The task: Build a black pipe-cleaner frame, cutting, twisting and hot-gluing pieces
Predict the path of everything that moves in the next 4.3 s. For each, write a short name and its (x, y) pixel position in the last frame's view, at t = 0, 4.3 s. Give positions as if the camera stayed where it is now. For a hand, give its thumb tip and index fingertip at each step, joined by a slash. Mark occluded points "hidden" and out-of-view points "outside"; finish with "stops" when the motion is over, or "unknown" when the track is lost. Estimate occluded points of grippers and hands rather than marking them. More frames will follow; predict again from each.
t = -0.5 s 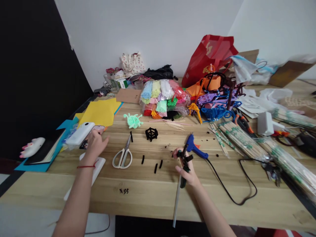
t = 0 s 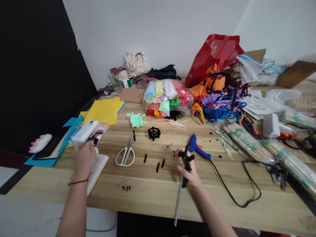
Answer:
left hand: (94, 144)/(96, 144) (99, 145)/(80, 143)

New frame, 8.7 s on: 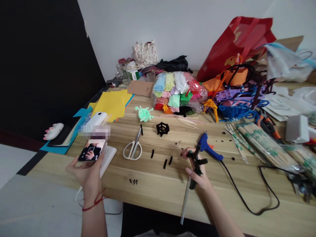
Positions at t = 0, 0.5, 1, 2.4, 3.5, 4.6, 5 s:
black smartphone: (94, 145) hidden hidden (110, 127) stops
green-handled wire cutters: (196, 167) (197, 165) (200, 163) (188, 147) (189, 146) (187, 145) (186, 145)
short black pipe-cleaner piece: (202, 162) (203, 157) (212, 151) (178, 147) (179, 144) stops
right hand: (187, 169)/(186, 156) (189, 167)/(188, 154) (199, 162)/(193, 151) (185, 153)/(191, 140) (185, 150)/(194, 140) (186, 149)/(192, 140) (186, 149)/(191, 141)

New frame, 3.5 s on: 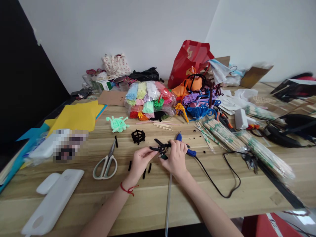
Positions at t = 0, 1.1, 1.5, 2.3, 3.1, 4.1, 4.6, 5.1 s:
left hand: (157, 153)/(157, 151) (156, 151)/(155, 150) (156, 151)/(156, 150) (156, 151)/(155, 152) (156, 151)/(155, 150) (155, 150)/(153, 148) (150, 149)/(155, 149) (154, 149)/(152, 151)

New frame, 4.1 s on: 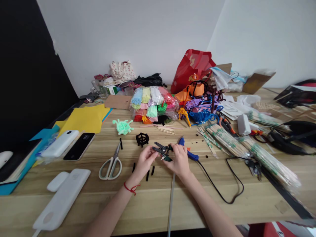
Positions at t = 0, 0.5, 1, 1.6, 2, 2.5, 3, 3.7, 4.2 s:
green-handled wire cutters: (165, 152) (167, 152) (169, 150) (203, 142) (202, 145) (201, 148) stops
short black pipe-cleaner piece: (157, 149) (158, 153) (160, 153) (151, 146) (146, 140) (146, 141) (160, 155) stops
short black pipe-cleaner piece: (153, 170) (153, 170) (153, 170) (153, 170) (153, 170) (153, 172) (164, 151) (163, 156) (162, 155)
left hand: (158, 152)/(157, 151) (154, 152)/(159, 151) (158, 152)/(156, 153) (156, 152)/(157, 151) (147, 145)/(147, 138) (146, 144)/(146, 138) (159, 154)/(159, 151) (161, 156)/(163, 153) (160, 155)/(161, 155)
right hand: (164, 156)/(169, 146) (167, 156)/(168, 143) (170, 155)/(169, 141) (197, 145)/(207, 140) (192, 143)/(199, 140) (155, 171)/(154, 174) (165, 154)/(164, 151) (163, 156)/(160, 157) (163, 156)/(160, 154)

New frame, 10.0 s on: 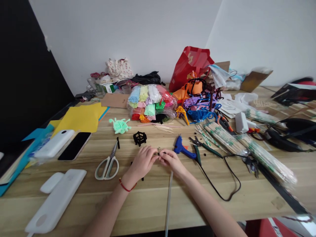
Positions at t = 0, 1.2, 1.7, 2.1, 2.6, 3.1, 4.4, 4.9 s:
right hand: (160, 153)/(160, 160) (159, 156)/(159, 161) (160, 158)/(158, 162) (159, 157)/(155, 155) (161, 156)/(157, 152) (162, 157)/(160, 154) (161, 156)/(161, 156) (161, 158)/(160, 158)

